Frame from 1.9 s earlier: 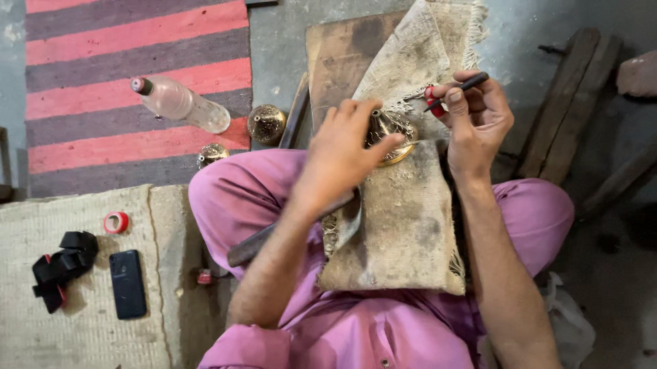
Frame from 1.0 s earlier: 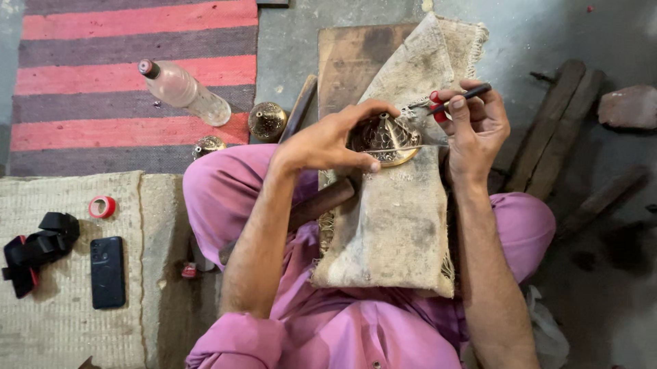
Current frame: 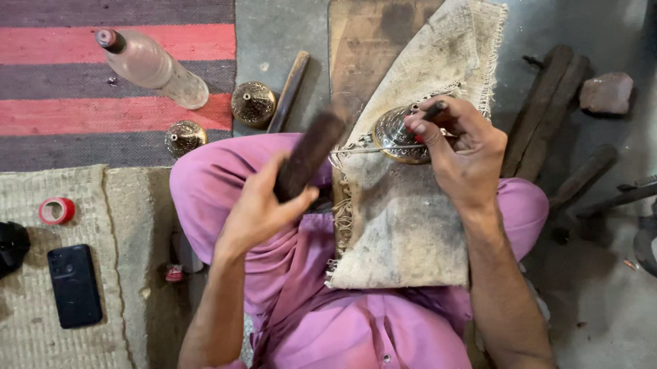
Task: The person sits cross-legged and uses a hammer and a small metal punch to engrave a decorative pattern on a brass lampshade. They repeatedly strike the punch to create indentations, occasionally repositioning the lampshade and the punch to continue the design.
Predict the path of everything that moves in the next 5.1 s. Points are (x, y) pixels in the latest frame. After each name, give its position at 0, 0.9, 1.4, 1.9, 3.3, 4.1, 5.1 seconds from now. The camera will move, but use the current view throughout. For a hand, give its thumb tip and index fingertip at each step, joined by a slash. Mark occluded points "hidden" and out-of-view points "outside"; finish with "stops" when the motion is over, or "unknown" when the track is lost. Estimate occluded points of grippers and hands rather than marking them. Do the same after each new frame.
dark wooden mallet stick: (294, 176) (333, 96) (312, 96) (330, 78) (367, 71) (373, 69) (402, 48)
left hand: (315, 194)/(300, 164) (317, 92)/(371, 44) (312, 84)/(366, 48) (315, 70)/(375, 33) (340, 94)/(365, 17) (348, 66)/(397, 37) (345, 66)/(394, 14)
right hand: (414, 122)/(420, 104) (415, 123)/(422, 110) (416, 124)/(421, 109) (418, 124)/(423, 104) (424, 121)/(430, 103) (422, 122)/(429, 106) (429, 118)/(436, 102)

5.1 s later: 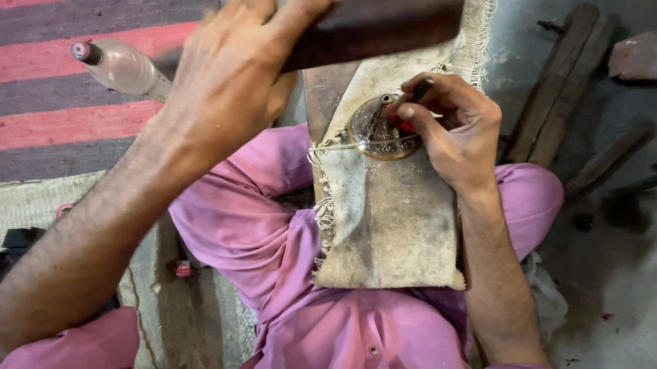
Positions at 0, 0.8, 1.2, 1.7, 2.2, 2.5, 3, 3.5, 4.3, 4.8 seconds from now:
dark wooden mallet stick: (306, 43) (304, 51) (314, 34) (306, 44) (297, 23) (336, 18) (333, 10) (293, 103) (259, 182) (259, 182)
small dark metal punch: (412, 100) (411, 96) (412, 96) (409, 100) (412, 96) (414, 95) (416, 90) (418, 88) (494, 119) (503, 127)
left hand: (289, 61)/outside (284, 73)/outside (316, 62)/outside (300, 39)/(356, 6) (300, 43)/outside (304, 42)/outside (305, 31)/outside unknown
right hand: (402, 108)/(408, 89) (406, 103)/(408, 86) (407, 104)/(412, 85) (405, 106)/(408, 90) (406, 103)/(409, 85) (406, 105)/(409, 91) (410, 97)/(411, 85) (416, 90)/(416, 88) (493, 116)/(503, 103) (493, 125)/(507, 110)

